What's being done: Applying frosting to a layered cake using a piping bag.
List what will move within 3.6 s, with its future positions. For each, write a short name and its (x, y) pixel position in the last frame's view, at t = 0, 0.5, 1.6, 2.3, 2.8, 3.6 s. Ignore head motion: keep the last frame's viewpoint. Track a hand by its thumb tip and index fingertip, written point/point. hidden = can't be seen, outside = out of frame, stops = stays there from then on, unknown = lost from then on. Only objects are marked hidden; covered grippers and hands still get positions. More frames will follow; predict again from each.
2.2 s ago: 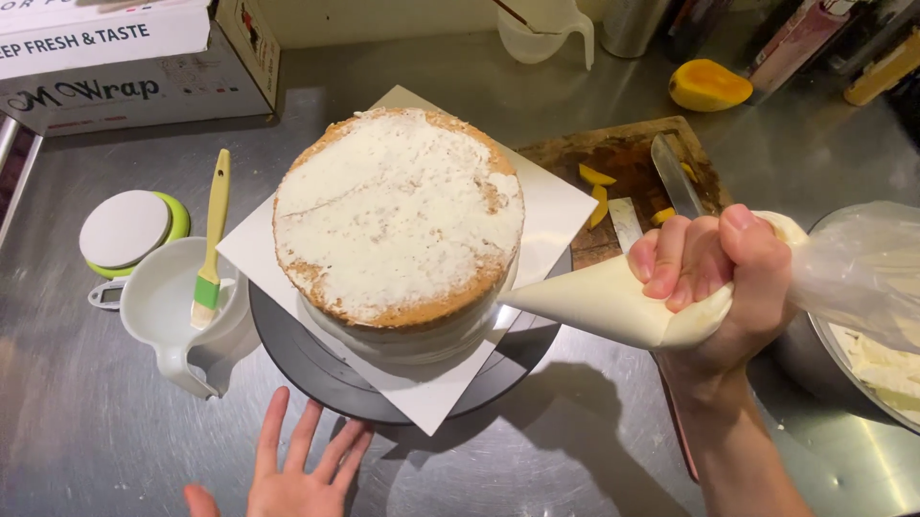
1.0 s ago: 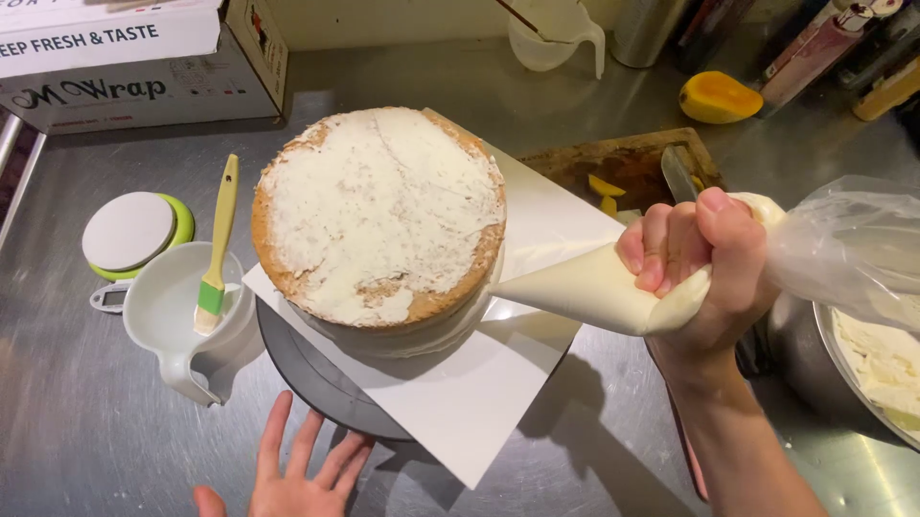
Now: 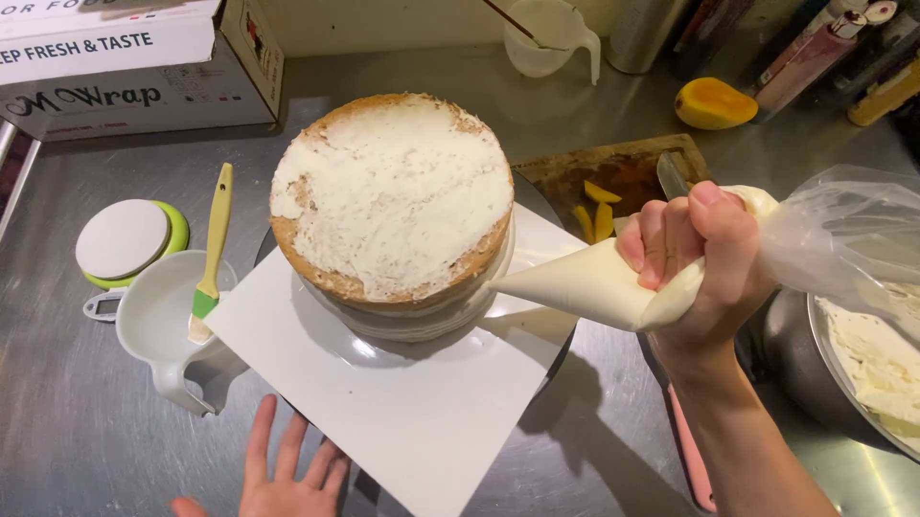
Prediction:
round layered sponge cake: (392, 215) (401, 214) (405, 231) (392, 243) (382, 244) (398, 312)
white square cake board: (402, 330) (392, 322) (385, 278) (404, 270) (426, 274) (508, 361)
dark grey cake turntable: (535, 208) (543, 251) (426, 366) (395, 346) (403, 351) outside
clear piping bag of frosting: (680, 270) (693, 275) (706, 291) (703, 289) (701, 283) outside
left hand: (177, 492)/(271, 400) (176, 493)/(265, 406) (166, 499)/(254, 407) (202, 481)/(260, 408) (172, 503)/(259, 403) outside/(850, 496)
right hand: (708, 202)/(713, 269) (723, 204)/(729, 273) (739, 220)/(751, 282) (732, 220)/(746, 273) (724, 211)/(740, 277) outside/(753, 502)

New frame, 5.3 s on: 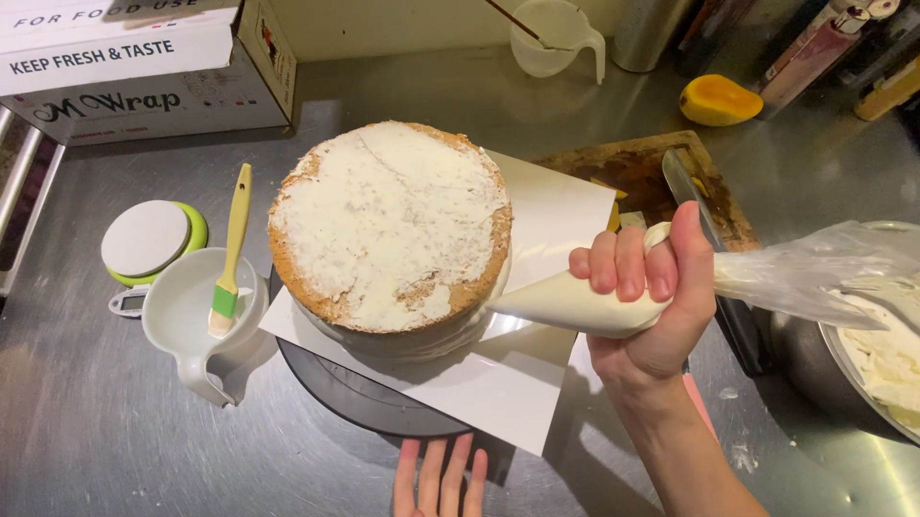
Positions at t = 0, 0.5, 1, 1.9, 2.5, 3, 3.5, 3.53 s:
round layered sponge cake: (390, 240) (395, 236) (396, 226) (402, 223) (407, 226) (408, 231) (409, 236) (409, 238)
white square cake board: (443, 299) (440, 308) (448, 315) (412, 330) (393, 322) (373, 307) (374, 292) (377, 289)
dark grey cake turntable: (388, 373) (326, 367) (290, 316) (537, 219) (543, 247) (511, 344) (450, 385) (449, 385)
clear piping bag of frosting: (668, 283) (666, 272) (670, 261) (691, 254) (701, 253) (707, 254) stops
left hand: (463, 474)/(456, 443) (405, 481)/(393, 457) (316, 470)/(321, 429) (295, 462)/(318, 420) (286, 457)/(326, 432) (337, 489)/(329, 442) (333, 481)/(347, 439) (327, 481)/(347, 441)
right hand: (701, 208)/(670, 300) (695, 195)/(668, 287) (692, 181)/(669, 274) (716, 171)/(695, 266) (728, 170)/(710, 267) stops

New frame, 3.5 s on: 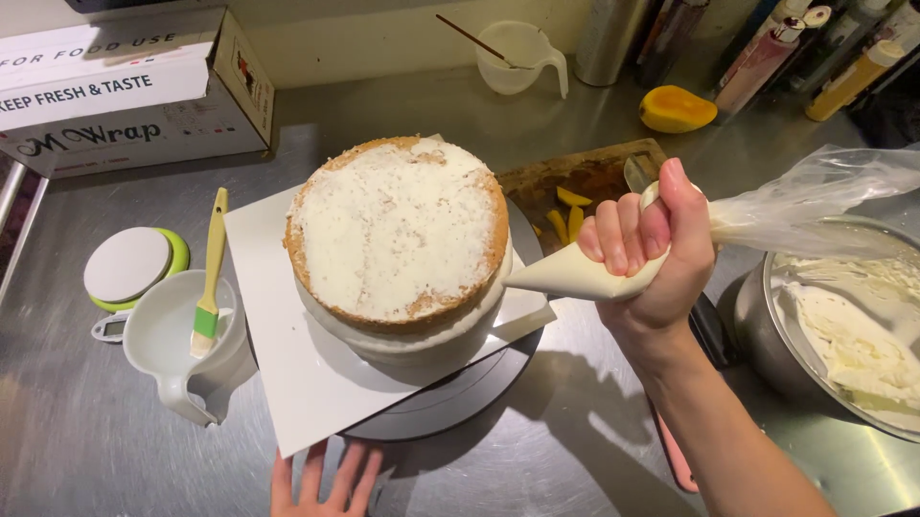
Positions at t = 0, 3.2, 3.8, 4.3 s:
white square cake board: (369, 299) hidden hidden (413, 293)
dark grey cake turntable: (446, 388) hidden hidden (410, 408)
clear piping bag of frosting: (666, 241) (658, 186) (660, 189) (657, 194)
right hand: (681, 163)/(674, 251) (628, 134)/(638, 220) (628, 140)/(638, 224) (617, 147)/(632, 225)

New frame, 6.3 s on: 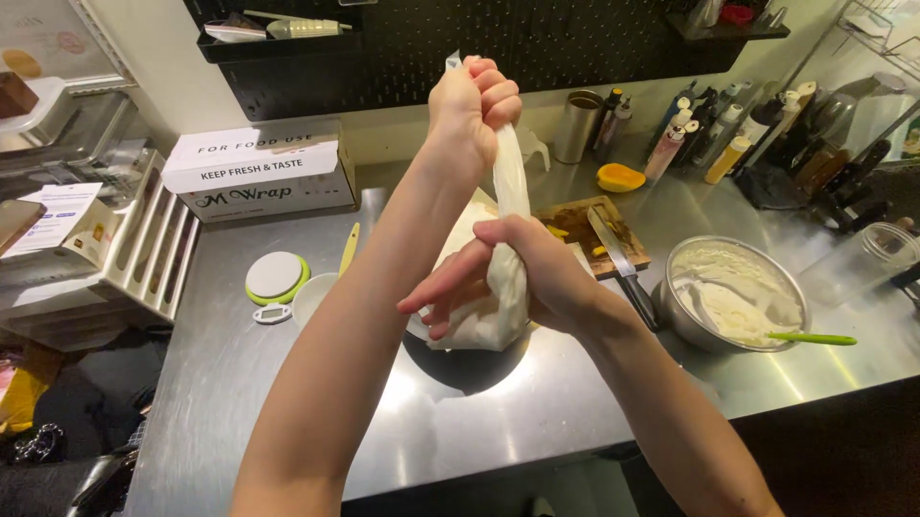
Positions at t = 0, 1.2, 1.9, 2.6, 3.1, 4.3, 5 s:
round layered sponge cake: (467, 230) (431, 269) (424, 273) (418, 272) (416, 271) (420, 256) (418, 272)
white square cake board: (479, 205) (447, 281) (449, 284) (450, 302) (448, 310) (432, 319) (401, 331)
dark grey cake turntable: (463, 352) (462, 311) (450, 342) (410, 337) (384, 328) (490, 226) (509, 310)
clear piping bag of frosting: (507, 237) (574, 234) (573, 225) (568, 216) (569, 211) (570, 194) (573, 191)
left hand: (480, 62)/(471, 72) (494, 384)/(482, 361) (452, 407)/(442, 386) (393, 416)/(385, 392) (377, 412)/(380, 392) (354, 406)/(385, 373) (388, 440)/(383, 417)
right hand: (483, 235)/(428, 307) (574, 206)/(567, 248) (563, 196)/(560, 236) (553, 188)/(550, 226) (552, 183)/(549, 222) (552, 167)/(548, 205) (554, 163)/(551, 201)

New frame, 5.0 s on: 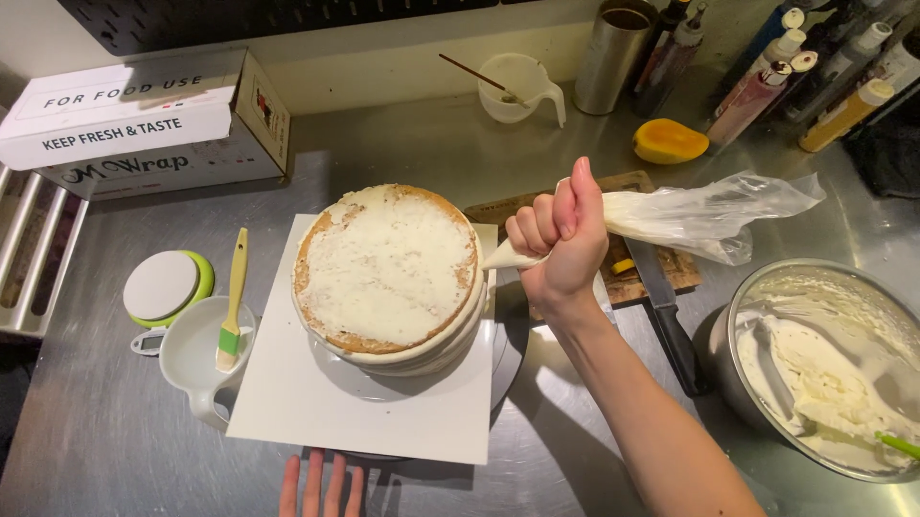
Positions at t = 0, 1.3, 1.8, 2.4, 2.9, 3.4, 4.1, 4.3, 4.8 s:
round layered sponge cake: (388, 277) (379, 297) (381, 293) (385, 285) stops
white square cake board: (371, 345) (372, 309) (384, 292) (401, 269) stops
dark grey cake turntable: (506, 337) (398, 421) (421, 410) (471, 387) stops
clear piping bag of frosting: (618, 218) (633, 200) (622, 196) outside outside outside outside outside outside
left hand: (346, 492)/(340, 462) (295, 482)/(309, 456) unknown
right hand: (588, 163)/(577, 231) (566, 148)/(557, 214) (544, 151)/(543, 222) outside/(622, 492) outside outside outside outside outside

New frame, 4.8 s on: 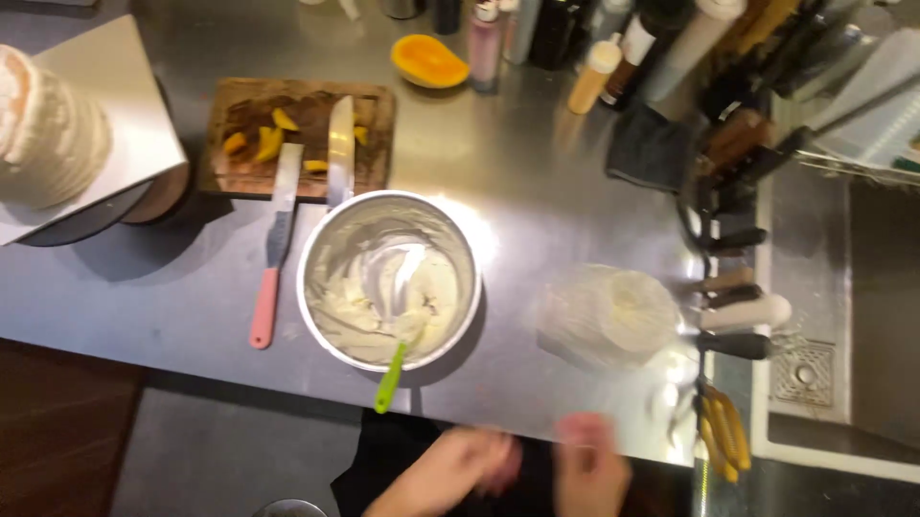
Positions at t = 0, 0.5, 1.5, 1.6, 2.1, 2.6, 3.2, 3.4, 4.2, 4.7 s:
green-handled spatula: (392, 371) (419, 315) hidden hidden hidden hidden outside (196, 89) hidden hidden
left hand: (491, 435)/(496, 454) (327, 229)/(334, 239) unknown
right hand: (561, 430)/(564, 418) (438, 330)/(443, 316) unknown

